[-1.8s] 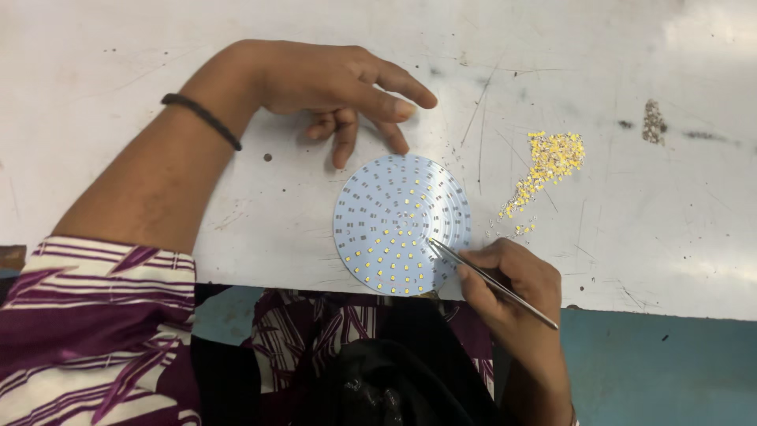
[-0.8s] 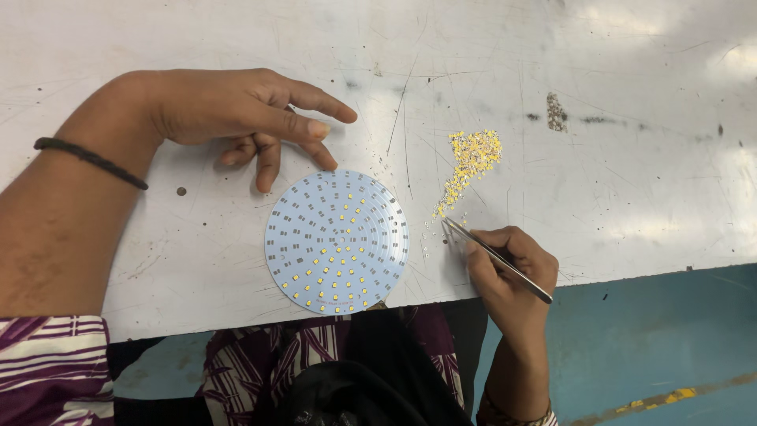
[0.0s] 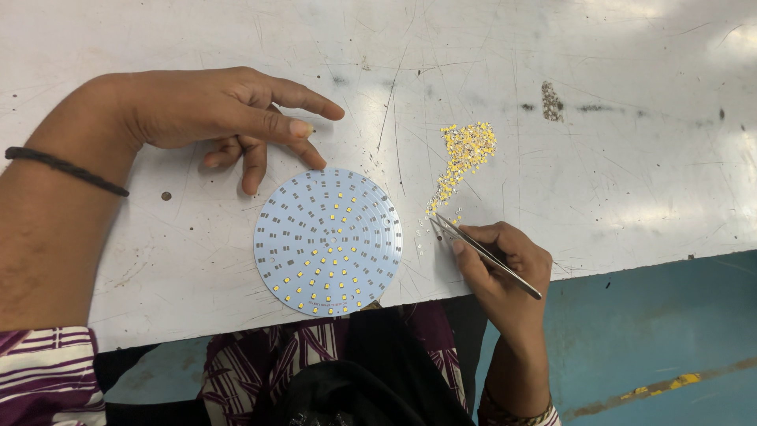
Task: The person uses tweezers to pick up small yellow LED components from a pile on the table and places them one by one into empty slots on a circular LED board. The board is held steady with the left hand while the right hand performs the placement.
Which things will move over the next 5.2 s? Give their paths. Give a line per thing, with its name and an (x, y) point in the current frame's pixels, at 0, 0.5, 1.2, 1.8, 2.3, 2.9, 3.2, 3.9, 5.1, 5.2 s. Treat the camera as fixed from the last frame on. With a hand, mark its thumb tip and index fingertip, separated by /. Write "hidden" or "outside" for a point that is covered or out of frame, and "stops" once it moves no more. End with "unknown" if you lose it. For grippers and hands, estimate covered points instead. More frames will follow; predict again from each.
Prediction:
metal tweezers: (488, 256) (486, 258) (486, 256) (423, 245) (420, 244) (490, 254) (482, 259) (479, 258) (507, 256) (501, 260)
left hand: (310, 141)/(335, 108) (308, 137)/(337, 110) (308, 142)/(337, 107) (317, 151)/(335, 110) stops
right hand: (462, 242)/(467, 232) (457, 245)/(463, 233) (460, 244)/(463, 232) (393, 253)/(390, 237) (393, 255)/(387, 236) (469, 238)/(467, 235) (456, 244)/(460, 236) (452, 243)/(457, 234) (485, 239)/(484, 234) (479, 244)/(478, 239)

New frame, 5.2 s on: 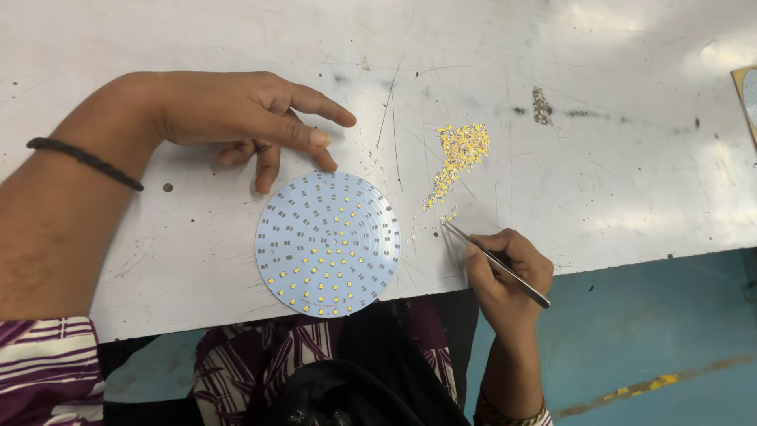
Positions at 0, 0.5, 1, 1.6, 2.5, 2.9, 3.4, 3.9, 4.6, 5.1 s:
metal tweezers: (498, 263) (487, 263) (475, 263) (474, 262) (376, 284) (458, 268) (496, 251) (489, 245) (440, 298) (461, 285)
right hand: (477, 247)/(476, 242) (464, 247)/(468, 241) (449, 248)/(457, 240) (452, 243)/(456, 234) (348, 263)/(359, 260) (435, 246)/(434, 242) (476, 232)/(479, 229) (470, 226)/(472, 223) (409, 285)/(416, 279) (428, 270)/(432, 266)

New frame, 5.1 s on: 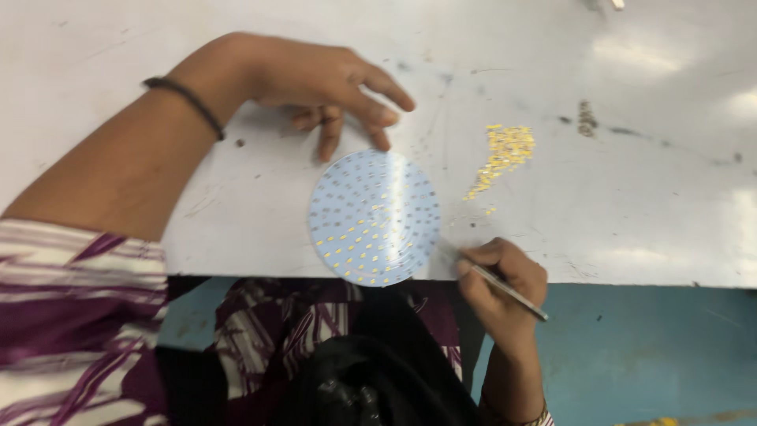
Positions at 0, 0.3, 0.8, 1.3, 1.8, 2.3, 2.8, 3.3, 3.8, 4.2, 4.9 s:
metal tweezers: (497, 282) (545, 256) (542, 255) (540, 255) (544, 253) (539, 252) (540, 253) (488, 271) (514, 253) (507, 244) (484, 182)
round light blue LED board: (375, 218) (388, 213) (392, 213) (392, 213) (391, 214) (391, 212) (385, 216) (381, 212) (372, 208) (394, 204) (394, 204)
left hand: (393, 127)/(406, 104) (394, 122)/(414, 96) (399, 122)/(416, 99) (404, 127)/(415, 99) (401, 125)/(415, 100) (401, 128)/(414, 97) (396, 132)/(412, 101) (403, 128)/(405, 94) (389, 111)/(398, 80) (421, 113)/(483, 87) unknown
right hand: (465, 262)/(470, 259) (529, 237)/(528, 234) (522, 237)/(524, 232) (517, 236)/(521, 230) (524, 235)/(526, 231) (518, 235)/(523, 227) (522, 234)/(523, 229) (455, 259)/(463, 253) (483, 240)/(488, 237) (482, 231)/(484, 231) (485, 212)/(490, 211)

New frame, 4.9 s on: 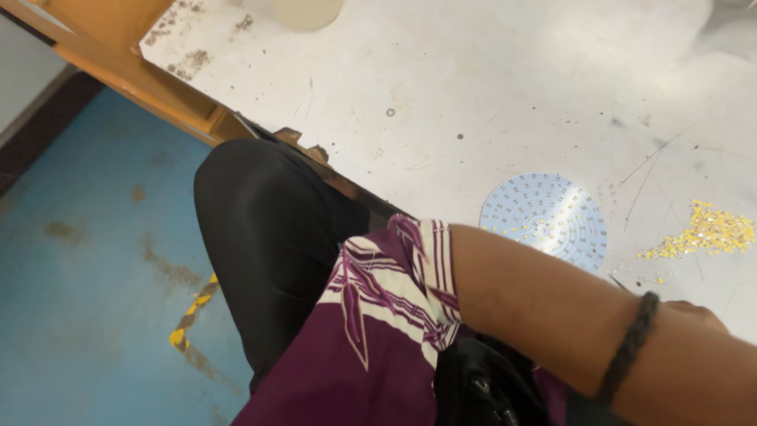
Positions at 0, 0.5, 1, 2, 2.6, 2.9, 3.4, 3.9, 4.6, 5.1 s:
metal tweezers: (620, 284) (650, 336) (696, 415) (703, 338) (753, 371) outside (665, 422) (660, 415) stops
round light blue LED board: (544, 230) (544, 230) (544, 230) (543, 279) (545, 293) (545, 293) (549, 294) (545, 297) stops
pile of small yellow LEDs: (716, 232) (716, 232) (716, 232) (733, 290) (703, 292) (681, 307) stops
right hand: (612, 313)/(617, 315) (582, 320)/(590, 316) (667, 393)/(657, 382) (683, 334)/(670, 334) (750, 357)/(737, 355) outside/(754, 396) (632, 388)/(649, 386) stops

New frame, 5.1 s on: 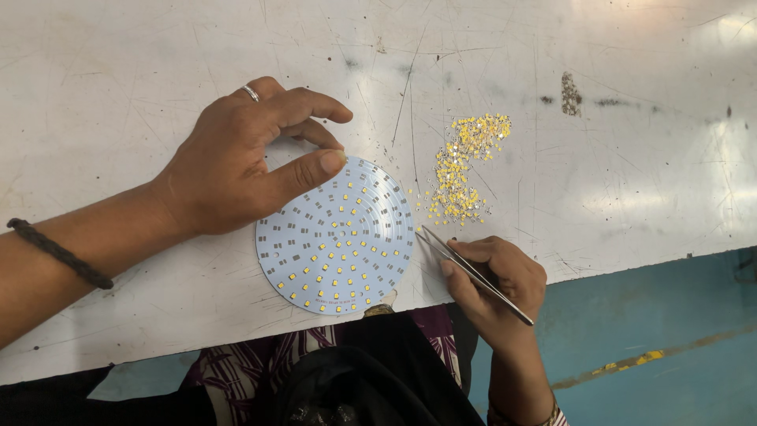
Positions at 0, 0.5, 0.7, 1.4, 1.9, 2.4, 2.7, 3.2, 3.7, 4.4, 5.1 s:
metal tweezers: (477, 276) (488, 281) (475, 294) (423, 308) (481, 270) (475, 271) (440, 319) (443, 314) (421, 313) (473, 254) (469, 256)
right hand: (450, 259)/(460, 249) (456, 263)/(463, 256) (443, 276)/(454, 272) (392, 288)/(407, 283) (455, 248)/(465, 243) (453, 250)/(459, 244) (412, 292)/(431, 293) (407, 293)/(424, 289) (388, 290)/(408, 288) (445, 235)/(452, 227) (444, 235)/(452, 227)

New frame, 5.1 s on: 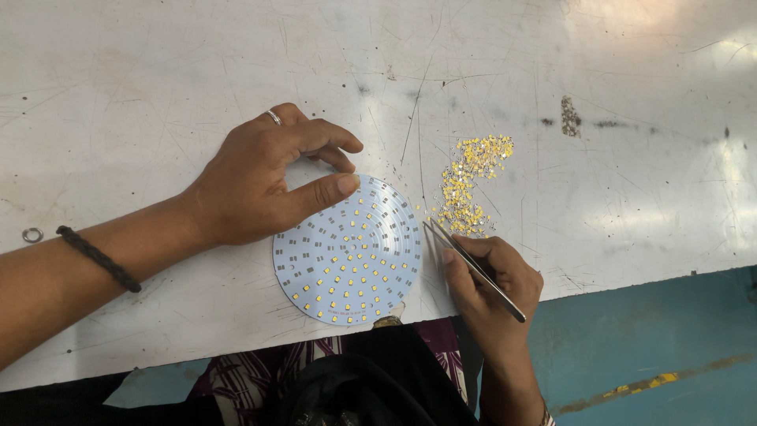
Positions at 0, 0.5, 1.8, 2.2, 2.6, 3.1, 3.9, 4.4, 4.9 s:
metal tweezers: (477, 270) (474, 311) (498, 286) (445, 340) (466, 331) (488, 288) (493, 286) (452, 355) (464, 352)
right hand: (452, 250)/(460, 242) (440, 297)/(453, 289) (470, 269)/(478, 265) (414, 315)/(434, 313) (439, 297)/(452, 298) (465, 263)/(476, 262) (470, 266)/(479, 260) (419, 323)/(437, 324) (442, 312)/(455, 315)

